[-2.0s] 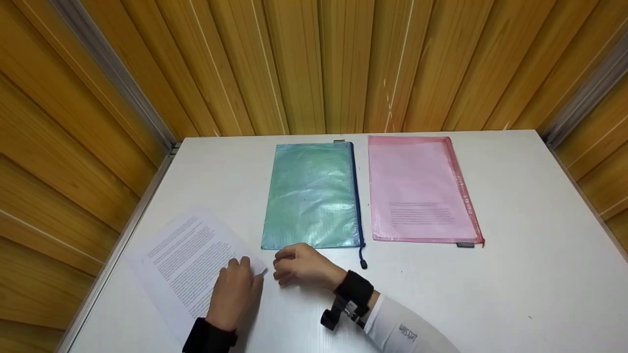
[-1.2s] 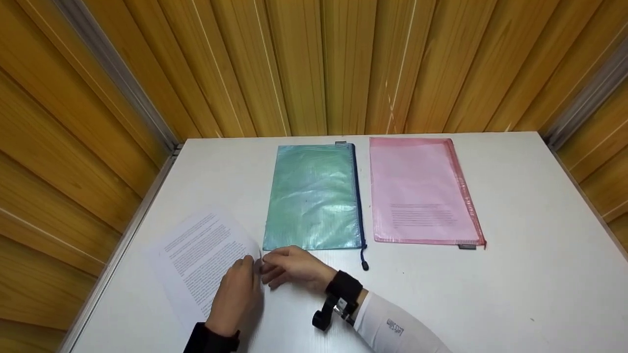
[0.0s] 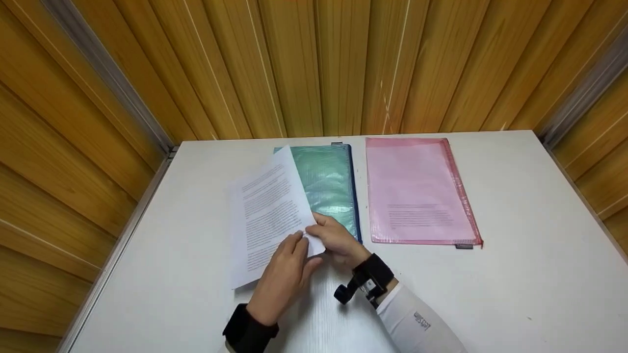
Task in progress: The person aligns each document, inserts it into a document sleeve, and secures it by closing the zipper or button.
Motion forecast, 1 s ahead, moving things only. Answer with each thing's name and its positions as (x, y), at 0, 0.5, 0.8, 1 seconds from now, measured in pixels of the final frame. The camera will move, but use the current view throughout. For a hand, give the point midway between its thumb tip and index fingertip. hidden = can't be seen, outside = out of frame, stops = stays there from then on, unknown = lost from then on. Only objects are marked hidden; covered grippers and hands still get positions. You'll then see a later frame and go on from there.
white printed paper document: (272, 218) (304, 187) (321, 171) (330, 163)
left hand: (319, 253) (333, 223) (330, 211) (319, 203)
right hand: (306, 224) (340, 204) (360, 195) (372, 190)

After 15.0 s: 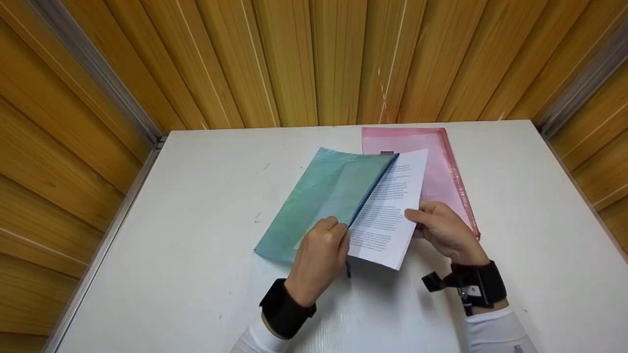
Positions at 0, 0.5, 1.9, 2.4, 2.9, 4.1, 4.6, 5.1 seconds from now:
white printed paper document: (365, 204) (366, 203) (352, 205) (353, 205) (351, 206) (350, 210) (350, 213) (352, 215)
green-blue zipper document sleeve: (325, 204) (326, 204) (333, 205) (337, 205) (339, 207) (342, 209) stops
left hand: (348, 243) (349, 240) (357, 245) (361, 245) (363, 249) (363, 248) (361, 242) (363, 240)
right hand: (405, 210) (410, 210) (395, 220) (394, 222) (394, 225) (392, 223) (387, 231) (366, 256)

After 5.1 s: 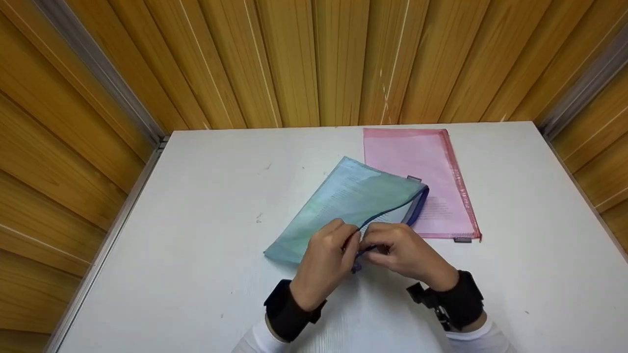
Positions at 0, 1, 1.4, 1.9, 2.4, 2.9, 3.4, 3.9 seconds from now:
right hand: (367, 256) (372, 238) (375, 235) (369, 245) (375, 242) (377, 242) (379, 239) (381, 238)

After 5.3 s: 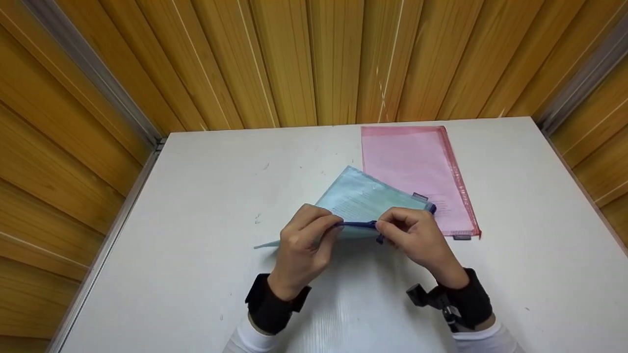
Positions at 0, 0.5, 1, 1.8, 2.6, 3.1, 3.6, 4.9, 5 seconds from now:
left hand: (349, 226) (348, 225) (344, 223) (336, 219) (330, 217) (328, 216) (323, 213) (315, 210) (310, 209)
right hand: (382, 231) (382, 230) (386, 229) (388, 228) (390, 224) (389, 224) (394, 221) (400, 218) (403, 216)

